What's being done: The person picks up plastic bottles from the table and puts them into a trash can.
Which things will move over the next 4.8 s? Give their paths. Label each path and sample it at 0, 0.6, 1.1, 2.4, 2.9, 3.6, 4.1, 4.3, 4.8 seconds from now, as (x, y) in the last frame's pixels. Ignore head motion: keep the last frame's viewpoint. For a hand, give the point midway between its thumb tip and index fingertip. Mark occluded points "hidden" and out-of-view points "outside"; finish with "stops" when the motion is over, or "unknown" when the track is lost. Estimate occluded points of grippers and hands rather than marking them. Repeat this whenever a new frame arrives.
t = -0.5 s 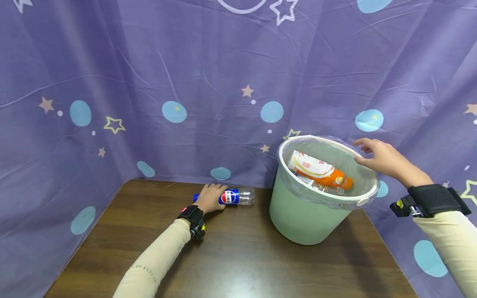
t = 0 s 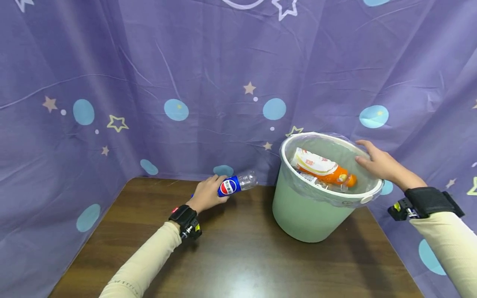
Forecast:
clear Pepsi bottle with blue label: (231, 185) (240, 161) (256, 136) (330, 96) (341, 126) (337, 150) (340, 149) (339, 152) (335, 167)
left hand: (231, 188) (241, 167) (258, 142) (334, 106) (340, 133) (334, 157) (334, 158) (332, 160) (327, 170)

